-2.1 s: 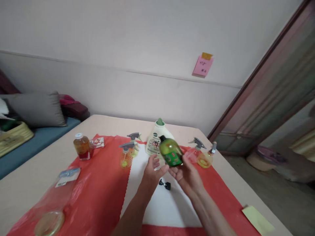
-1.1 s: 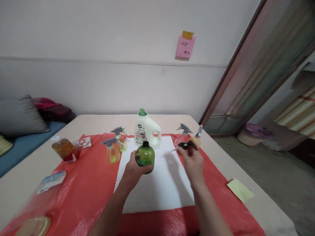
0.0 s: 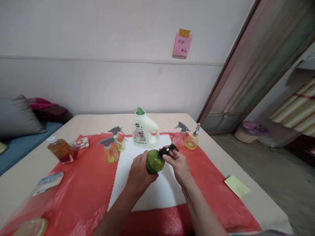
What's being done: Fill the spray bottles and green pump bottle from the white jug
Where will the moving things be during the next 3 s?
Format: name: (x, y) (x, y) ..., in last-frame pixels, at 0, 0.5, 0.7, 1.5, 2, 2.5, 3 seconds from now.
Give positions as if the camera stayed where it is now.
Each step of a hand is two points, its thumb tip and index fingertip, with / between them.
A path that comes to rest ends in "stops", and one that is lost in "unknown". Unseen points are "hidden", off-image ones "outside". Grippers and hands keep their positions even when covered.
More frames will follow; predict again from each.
green pump bottle: (155, 161) (155, 158) (156, 158) (163, 159) stops
black pump head: (168, 149) (174, 150) (178, 149) (183, 147) stops
left hand: (152, 173)/(149, 152) (156, 167)/(149, 148) (145, 155)/(139, 146) (165, 175)/(151, 150) (162, 174)/(150, 148) (160, 169)/(146, 145) (153, 160)/(149, 149)
right hand: (163, 155)/(164, 148) (168, 151)/(169, 147) (172, 150)/(171, 146) (178, 147)/(176, 144) stops

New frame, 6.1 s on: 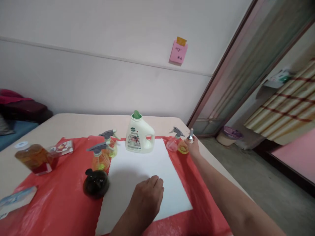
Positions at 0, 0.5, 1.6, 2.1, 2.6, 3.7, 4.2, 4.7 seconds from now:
pale yellow spray bottle: (184, 147) (187, 158) (159, 171) (153, 171) (131, 161) (153, 121) (150, 116) (147, 112)
grey and peach spray head: (191, 136) (199, 142) (177, 142) (224, 138) (145, 175) hidden hidden hidden
left hand: (160, 186)/(164, 184) (161, 190)/(164, 183) (141, 167)/(159, 164) (141, 165)/(157, 172) (121, 160)/(138, 161) (146, 166)/(147, 168) (143, 168)/(144, 168) (141, 169)/(142, 168)
right hand: (186, 138)/(188, 137) (193, 145)/(194, 145) (175, 150)/(173, 141) (224, 142)/(216, 140) (148, 175)/(146, 171) (154, 129)/(153, 113) (154, 121)/(147, 108) (155, 110)/(141, 108)

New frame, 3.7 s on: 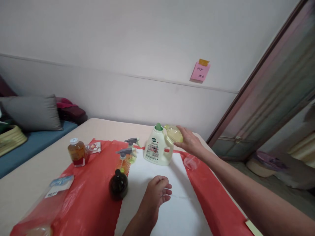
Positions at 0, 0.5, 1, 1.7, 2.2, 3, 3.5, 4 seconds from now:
pale yellow spray bottle: (174, 134) (170, 129) (168, 125) (164, 121) (164, 121) (170, 151) (149, 163) hidden
grey and peach spray head: hidden hidden hidden hidden hidden (159, 194) (159, 189) (195, 165)
left hand: (168, 177)/(168, 180) (166, 179)/(166, 179) (164, 179)/(164, 178) (161, 176)/(161, 176) (161, 176)/(161, 175) (160, 170)/(159, 171) (154, 163)/(145, 155) unknown
right hand: (175, 142)/(176, 127) (176, 134)/(170, 122) (178, 124)/(165, 121) (170, 118)/(160, 120) (170, 117)/(161, 119) (169, 155)/(175, 144) (170, 187)/(165, 181) (190, 173)/(187, 171)

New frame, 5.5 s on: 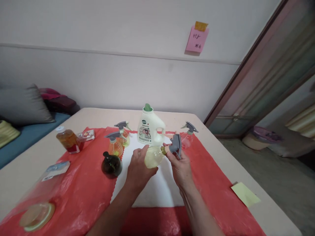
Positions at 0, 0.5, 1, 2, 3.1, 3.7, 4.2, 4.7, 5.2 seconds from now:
pale yellow spray bottle: (154, 157) (155, 157) (156, 157) (165, 156) (168, 160) (167, 160) (166, 165) (167, 165) (163, 160)
grey and peach spray head: (176, 145) (175, 146) (174, 144) (189, 142) (190, 142) (188, 142) (182, 142) (185, 141) (185, 144)
left hand: (154, 167)/(149, 147) (153, 166)/(149, 146) (156, 168)/(149, 146) (162, 166)/(156, 149) (169, 167)/(155, 154) (171, 170)/(156, 153) (161, 159)/(162, 161) (160, 157)/(162, 162) (169, 171)/(154, 152)
right hand: (167, 151)/(167, 145) (167, 152)/(167, 146) (170, 151)/(169, 145) (185, 147)/(182, 145) (185, 147)/(183, 145) (184, 147)/(181, 145) (182, 148)/(177, 146) (184, 149)/(182, 145) (182, 150)/(181, 148)

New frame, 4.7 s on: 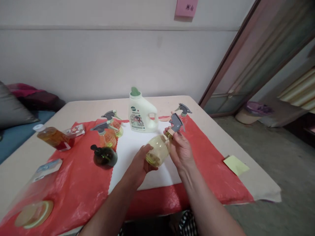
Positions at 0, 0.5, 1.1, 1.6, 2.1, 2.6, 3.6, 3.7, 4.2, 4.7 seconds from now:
pale yellow spray bottle: (158, 150) (154, 145) (153, 146) (154, 144) (155, 145) (157, 143) (156, 145) (155, 143) (157, 143) (152, 147)
grey and peach spray head: (175, 123) (176, 127) (178, 126) (178, 127) (177, 127) (179, 128) (180, 126) (180, 127) (179, 128) (169, 130)
left hand: (150, 143)/(154, 147) (160, 156)/(145, 139) (160, 155)/(144, 139) (158, 155)/(145, 137) (162, 160)/(147, 139) (160, 159)/(147, 135) (149, 143)/(146, 136) (153, 146)/(146, 137) (154, 148)/(146, 136) (141, 143)/(139, 139)
right hand: (174, 132)/(172, 128) (173, 133)/(172, 131) (172, 134)/(173, 129) (173, 133)/(172, 131) (173, 133)/(171, 132) (175, 132)/(173, 132) (175, 133)/(174, 129) (174, 132)/(173, 130) (174, 132)/(172, 131) (164, 135)/(164, 133)

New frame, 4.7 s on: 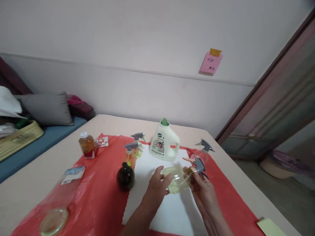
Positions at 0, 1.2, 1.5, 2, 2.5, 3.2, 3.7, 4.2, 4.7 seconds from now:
pale yellow spray bottle: (176, 178) (146, 170) (140, 170) (141, 170) (141, 170) (141, 170) (141, 170) (141, 170) hidden
grey and peach spray head: (199, 166) (158, 158) (144, 158) (148, 156) stops
pink spray bottle: (199, 155) (199, 155) (199, 155) (199, 155) (197, 156) (190, 188) (190, 185) (183, 190) (157, 166)
grey and mint spray head: (205, 146) (205, 146) (205, 146) (205, 146) (203, 145) (216, 152) (232, 156) (271, 159) (173, 175)
left hand: (171, 172)/(164, 166) (188, 196)/(191, 184) (185, 190)/(189, 178) (183, 190)/(188, 183) (186, 189)/(189, 183) (193, 192)/(184, 174) (180, 180)/(188, 173) (178, 174)/(191, 186) (159, 162)/(170, 166)
right hand: (194, 170)/(191, 167) (153, 168)/(154, 166) (138, 163)/(141, 160) (192, 178)/(191, 176) (204, 144)/(203, 146) (222, 162)/(208, 160) (234, 165)/(223, 162) (283, 171)/(260, 162) (183, 183)/(179, 180)

